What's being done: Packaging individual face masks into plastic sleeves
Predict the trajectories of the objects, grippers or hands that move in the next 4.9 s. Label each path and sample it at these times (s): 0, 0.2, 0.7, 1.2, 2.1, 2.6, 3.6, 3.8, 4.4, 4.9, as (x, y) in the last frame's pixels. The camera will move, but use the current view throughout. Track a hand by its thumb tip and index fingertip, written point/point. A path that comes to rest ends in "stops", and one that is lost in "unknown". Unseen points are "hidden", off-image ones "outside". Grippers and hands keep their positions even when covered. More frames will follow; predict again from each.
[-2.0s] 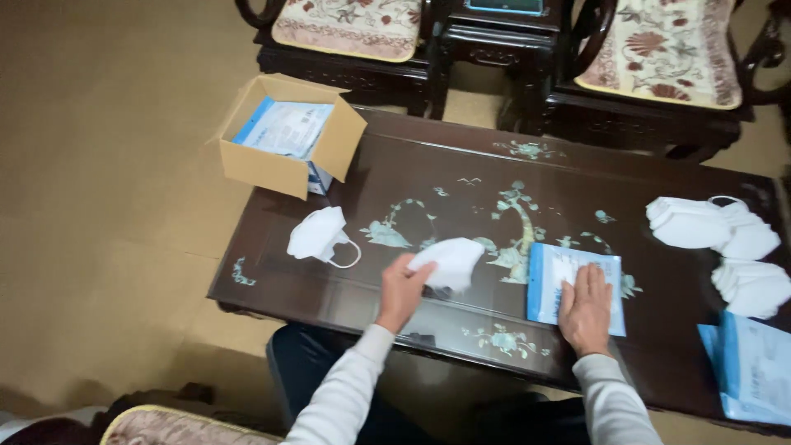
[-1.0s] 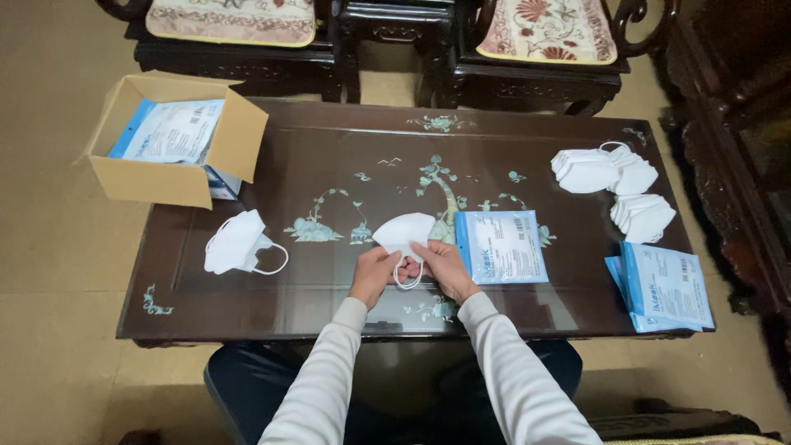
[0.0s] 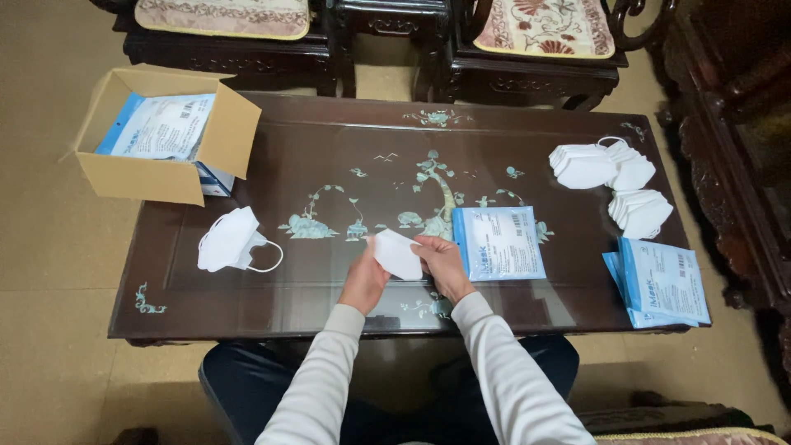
white folded face mask: (398, 253) (393, 252) (396, 254) (419, 261) hidden hidden hidden hidden hidden hidden
blue and white plastic sleeve: (499, 244) (499, 244) (500, 243) (467, 244) (420, 255) (424, 256) (442, 252) (489, 246) (498, 247) (498, 247)
left hand: (373, 235)/(390, 235) (394, 245)/(391, 243) (394, 244)/(388, 242) (420, 253)/(415, 250) (414, 233)/(417, 240) (415, 250)/(411, 247) (364, 250)/(361, 244) (365, 249)/(363, 244) (236, 257)/(209, 248) (236, 257)/(207, 250)
right hand: (410, 245)/(415, 239) (412, 244)/(416, 236) (457, 249)/(483, 232) (450, 253)/(452, 254) (428, 249)/(439, 220) (420, 254)/(427, 227) (431, 249)/(440, 225) (483, 243)/(491, 222) (492, 244)/(500, 224) (492, 242)/(499, 224)

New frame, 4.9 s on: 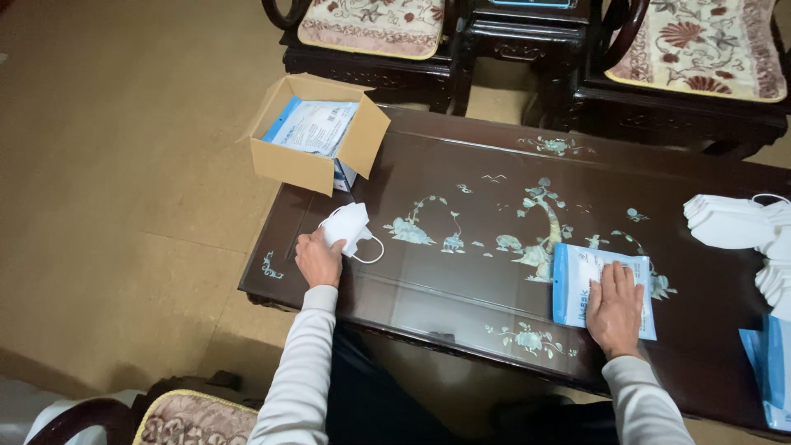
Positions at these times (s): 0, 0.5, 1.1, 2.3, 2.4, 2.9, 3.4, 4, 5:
white folded face mask: (345, 226) (350, 224) (493, 253) (494, 255) (491, 273) (487, 263) (491, 265) (480, 272) hidden
blue and white plastic sleeve: (603, 290) (603, 290) (603, 290) (603, 290) (603, 290) (603, 290) (602, 286) (522, 276) (518, 260)
left hand: (343, 242)/(322, 232) (346, 239)/(337, 238) (476, 262)/(474, 258) (485, 269)/(487, 268) (484, 274)/(485, 267) (484, 260)/(478, 260) (489, 261)/(484, 261) (485, 267)/(485, 267) (522, 254)/(517, 247)
right hand: (595, 282)/(606, 265) (595, 281)/(606, 264) (586, 285)/(616, 269) (512, 263)/(508, 263) (511, 262)/(506, 261) (526, 259)/(534, 252) (568, 284)/(576, 284) (501, 277)/(507, 274) unknown

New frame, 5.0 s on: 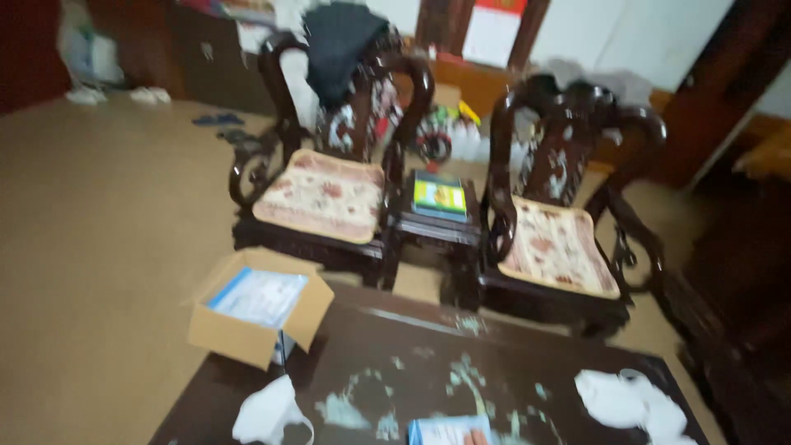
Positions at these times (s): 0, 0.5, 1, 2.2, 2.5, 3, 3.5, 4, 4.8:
white folded face mask: (267, 412) (267, 412) (267, 412) (267, 412) (280, 395) (426, 433) (436, 416) (439, 411) (433, 432)
blue and white plastic sleeve: (450, 433) (447, 434) (445, 436) outside stops

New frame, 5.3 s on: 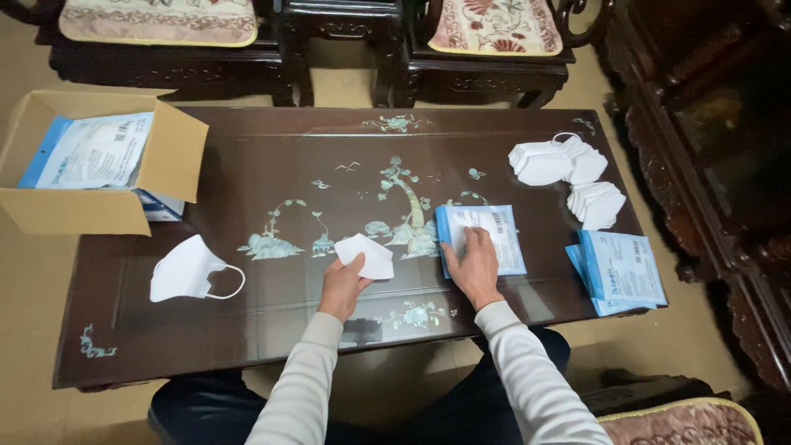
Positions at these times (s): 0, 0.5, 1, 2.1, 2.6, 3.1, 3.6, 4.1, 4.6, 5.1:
white folded face mask: (183, 269) (183, 269) (183, 269) (183, 269) (183, 269) (183, 269) (183, 269) (189, 265) (205, 259) (368, 250)
blue and white plastic sleeve: (480, 241) (475, 241) (403, 258) (394, 263) (392, 262) (394, 264) (478, 245) stops
left hand: (363, 253)/(359, 251) (367, 254)/(365, 252) (373, 263)/(368, 263) (392, 259)/(386, 259) (389, 254)/(384, 255) (339, 254)/(337, 247) (326, 256)/(327, 250) (182, 283)/(145, 277) (196, 272)/(189, 273) (353, 248)/(353, 256)
right hand: (445, 245)/(466, 230) (455, 244)/(458, 245) (384, 269)/(388, 271) (391, 264)/(395, 237) (390, 266)/(393, 238) (386, 266)/(394, 235) (471, 243)/(479, 224) (471, 243)/(480, 226) (468, 242)/(487, 221) (376, 249)/(376, 253)

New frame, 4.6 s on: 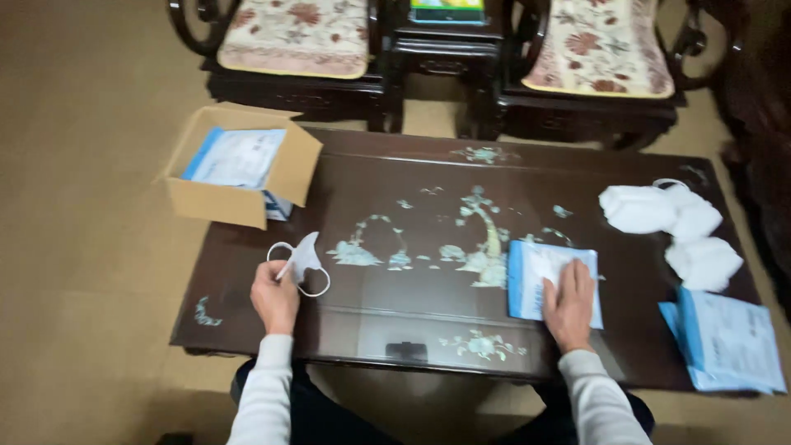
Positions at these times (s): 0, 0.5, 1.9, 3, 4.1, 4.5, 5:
white folded face mask: (303, 257) (444, 272) (439, 284) (437, 278) hidden hidden hidden
blue and white plastic sleeve: (555, 284) (555, 284) (555, 284) (552, 282) (465, 284) stops
left hand: (293, 267)/(288, 267) (429, 268)/(428, 276) (409, 261)/(429, 263) (433, 271)/(429, 269) (463, 266)/(462, 273) (468, 276)/(462, 277) (466, 275)/(460, 278)
right hand: (546, 281)/(569, 262) (451, 272)/(451, 276) (449, 276)/(451, 273) (533, 279)/(536, 281) (471, 284)/(481, 258) (469, 285)/(478, 258) (468, 286)/(474, 260)

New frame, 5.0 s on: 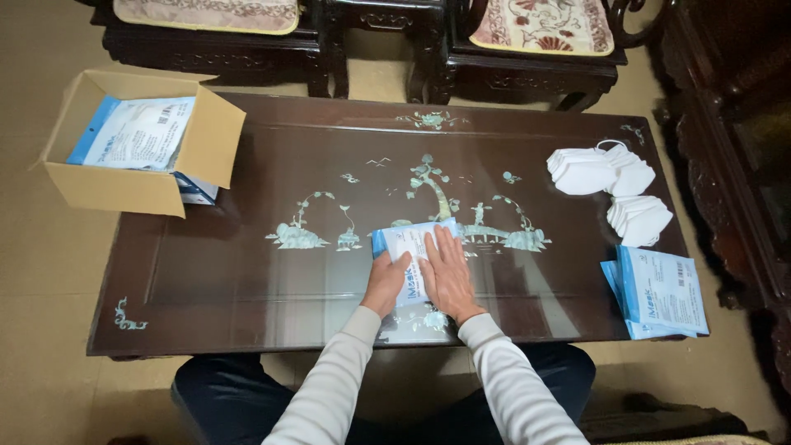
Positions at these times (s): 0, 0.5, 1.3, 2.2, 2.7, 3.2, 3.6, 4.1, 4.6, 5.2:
blue and white plastic sleeve: (418, 261) (424, 252) (153, 123) (143, 127) stops
stack of white face masks: (640, 220) (640, 220) (640, 220) (640, 220) (640, 220) (589, 228) (588, 233) (412, 226) (248, 226) (246, 227)
left hand: (417, 251)/(412, 254) (400, 260)/(387, 263) (100, 118)/(72, 85) (171, 146)/(171, 142) (336, 244)/(326, 229) (338, 240)/(327, 225) (336, 244)/(325, 227) (411, 239)/(396, 232) (246, 235)/(216, 218) (243, 239)/(220, 229)
right hand: (420, 262)/(426, 234) (444, 251)/(454, 229) (465, 260)/(483, 237) (459, 257)/(478, 237) (635, 234)/(651, 210) (591, 231)/(602, 228) (588, 232)/(603, 222) (419, 217)/(419, 222) (453, 252)/(475, 232) (452, 256)/(473, 235)

